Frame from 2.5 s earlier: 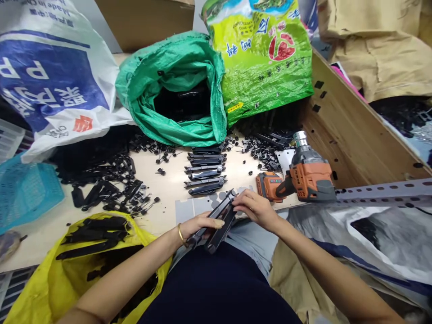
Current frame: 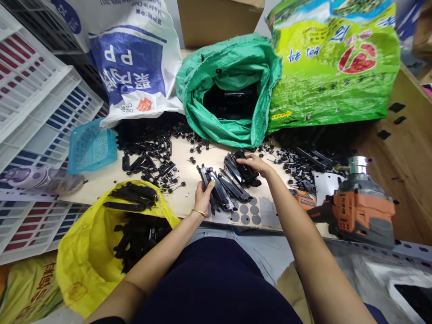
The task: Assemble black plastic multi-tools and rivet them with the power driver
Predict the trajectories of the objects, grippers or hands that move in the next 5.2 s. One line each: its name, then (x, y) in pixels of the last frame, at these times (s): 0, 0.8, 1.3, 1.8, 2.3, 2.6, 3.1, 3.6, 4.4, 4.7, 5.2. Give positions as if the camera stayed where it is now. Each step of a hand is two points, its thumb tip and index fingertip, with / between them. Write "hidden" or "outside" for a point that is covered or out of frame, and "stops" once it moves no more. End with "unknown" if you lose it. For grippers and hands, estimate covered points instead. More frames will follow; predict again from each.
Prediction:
bunch of assembled black multi-tools: (228, 182) (243, 184) (103, 221) (124, 239) hidden hidden hidden hidden hidden hidden hidden
stack of black hinged plastic strips: hidden hidden hidden hidden hidden hidden hidden hidden (233, 128) (239, 137) (242, 140)
black plastic channel strip: hidden hidden hidden hidden hidden hidden hidden hidden (233, 135) (240, 154) (239, 173)
right hand: (236, 159)/(242, 160) (244, 176)/(244, 173) (107, 240)/(114, 199) (165, 225)/(164, 219) (248, 207)/(247, 205) (251, 174)/(249, 171) (225, 114)/(224, 99) (227, 108)/(222, 102) (240, 135)/(227, 122) (249, 156)/(235, 145) (253, 131)/(247, 125)

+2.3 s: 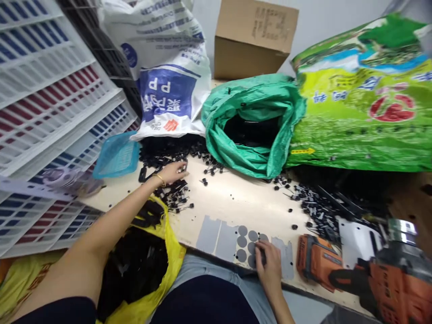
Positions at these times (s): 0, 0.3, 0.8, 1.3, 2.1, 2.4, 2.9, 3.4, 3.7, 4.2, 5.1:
stack of black hinged plastic strips: hidden hidden hidden hidden (250, 157) (255, 166) (258, 170) (254, 167) stops
black plastic channel strip: hidden hidden hidden hidden (250, 166) (254, 184) (268, 199) stops
black plastic channel strip: hidden hidden hidden hidden hidden hidden hidden hidden (262, 144) (290, 168) (249, 231)
short black plastic link with ball end: hidden hidden hidden hidden hidden hidden hidden hidden hidden (196, 158) (232, 214)
left hand: (190, 175)/(187, 167) (193, 152)/(184, 146) (201, 161)/(196, 152) (201, 161)/(196, 153) (201, 161)/(196, 153) (199, 161)/(195, 154) (200, 164)/(196, 157) (201, 163)/(197, 156) (201, 163)/(197, 156) (197, 162)/(193, 153) (229, 218)/(232, 209)
right hand: (258, 248)/(257, 245) (265, 211)/(263, 207) (243, 141)/(244, 127) (245, 135)/(241, 130) (257, 165)/(245, 152) (264, 187)/(250, 173) (271, 164)/(265, 157) (248, 147)/(252, 142) (257, 147)/(257, 143) (283, 184)/(277, 177) (252, 245)/(258, 231)

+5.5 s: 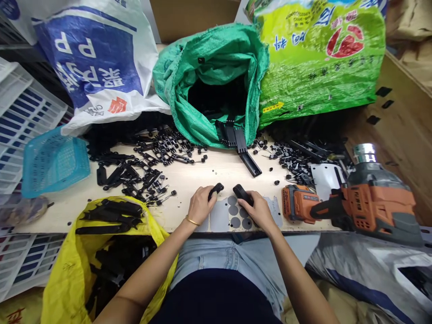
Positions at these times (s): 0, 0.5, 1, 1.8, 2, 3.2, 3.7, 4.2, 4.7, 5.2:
orange and grey power driver: (358, 202) (358, 202) (358, 202) (358, 202) (358, 202) (358, 202) (358, 202) (358, 202) (358, 202) (387, 198)
black plastic channel strip: (243, 194) (240, 199) (240, 201) (241, 200) (240, 200) (242, 198) (243, 197) (244, 195) (248, 204) (247, 205)
short black plastic link with ball end: (216, 190) (230, 197) (231, 197) (232, 194) (233, 197) (235, 189) stops
left hand: (215, 193)/(217, 188) (230, 201)/(231, 192) (231, 199)/(231, 191) (233, 198)/(235, 190) (233, 197)/(235, 189) (237, 192)/(242, 186) stops
right hand: (238, 198)/(241, 193) (239, 204)/(239, 191) (241, 206)/(238, 190) (241, 208)/(239, 189) (241, 208)/(238, 189) (243, 206)/(241, 185) (244, 204)/(243, 183) (245, 204)/(245, 181) (262, 200)/(264, 188) (302, 204)/(292, 192)

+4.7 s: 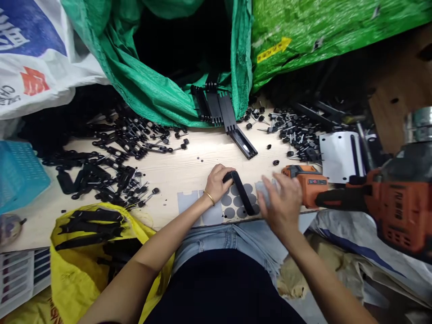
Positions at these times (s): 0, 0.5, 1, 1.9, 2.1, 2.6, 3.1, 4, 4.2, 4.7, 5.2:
orange and grey power driver: (378, 196) outside outside stops
black plastic channel strip: (243, 193) (243, 195) (237, 198) (230, 189) (241, 200) (241, 211) (239, 218) (246, 228) (246, 226) (247, 229) (234, 196)
short black plastic link with ball end: (227, 176) (227, 177) (219, 181) (208, 184) (215, 199) (235, 242) (233, 257) (249, 266) (242, 262) (240, 263) (209, 213)
long black forked plastic arm: hidden hidden hidden (261, 194) (262, 190) (286, 187) (282, 193) (270, 192) (274, 196) (276, 197) (270, 195)
left hand: (231, 176)/(235, 171) (231, 178)/(236, 173) (225, 180)/(228, 175) (212, 189)/(207, 169) (228, 196)/(237, 189) (246, 212)/(241, 210) (247, 223)/(242, 220) (244, 228)/(244, 222) (240, 227)/(241, 217) (239, 230)/(238, 219) (227, 199)/(235, 186)
right hand: (259, 190)/(261, 175) (307, 187)/(295, 173) (310, 156)/(309, 141) (278, 190)/(271, 183) (258, 198)/(264, 198) (275, 189)/(271, 198) (267, 196)/(260, 209) (255, 196)/(246, 211) (262, 194)/(250, 209) (262, 200)/(249, 214) (254, 203)/(256, 213)

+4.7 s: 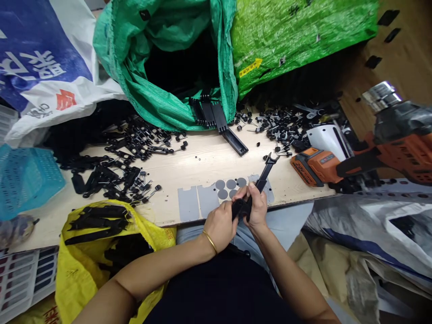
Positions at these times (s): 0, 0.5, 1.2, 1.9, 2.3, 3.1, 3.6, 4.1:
black plastic channel strip: (239, 209) (228, 186) (231, 181) (216, 178) (216, 178) (217, 179) (216, 178) (225, 185)
short black plastic link with ball end: (237, 250) (207, 206) (204, 203) (201, 191) (201, 191) (202, 194) (202, 194) (214, 213)
long black forked plastic arm: (263, 180) (260, 182) (259, 178) (254, 182) (254, 182) (248, 182) (253, 178) (262, 172)
small black knob nut: hidden hidden hidden (182, 141) (187, 164) (196, 177) hidden hidden
black-headed thumb screw: hidden hidden hidden hidden (245, 131) (241, 177) hidden hidden
left hand: (234, 217)/(234, 207) (223, 190)/(229, 179) (222, 182)/(228, 178) (183, 152)/(187, 144) (189, 167)/(187, 161) (196, 180)/(198, 176) (198, 182)/(199, 178) (218, 192)/(218, 187)
right hand: (250, 182)/(241, 196) (246, 190)/(249, 200) (234, 188)/(232, 178) (247, 131)/(245, 121) (244, 132)/(243, 129) (245, 179)/(240, 177) (240, 177)/(237, 178) (251, 177)/(247, 179)

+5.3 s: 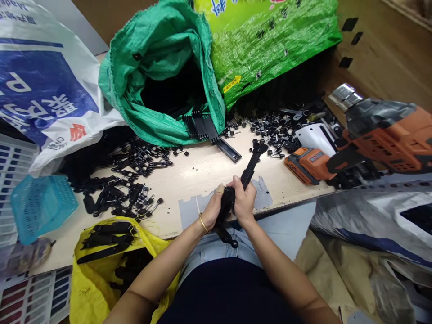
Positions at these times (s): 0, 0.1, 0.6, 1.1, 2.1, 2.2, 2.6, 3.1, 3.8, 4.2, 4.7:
black plastic channel strip: (225, 205) (227, 204) (224, 215) (223, 214) (219, 217) (219, 214) (220, 211) (223, 196) (228, 211) (228, 217) (226, 214)
short black plastic link with ball end: (226, 238) (228, 239) (236, 245) (230, 244) (228, 248) (226, 245) (229, 244) (232, 226) (236, 243) (223, 256) (235, 249)
long black forked plastic arm: (250, 168) (253, 169) (247, 170) (256, 172) (238, 166) (239, 167) (238, 165) (246, 158) (252, 168) (243, 174) (250, 170)
right hand: (235, 176)/(229, 184) (236, 176)/(229, 187) (234, 178)/(234, 191) (241, 179)/(232, 189) (225, 177)/(225, 192) (228, 175)/(226, 188) (227, 172)/(227, 185) (234, 160)/(232, 172) (237, 174)/(235, 187) (231, 184)/(234, 200) (235, 176)/(230, 192)

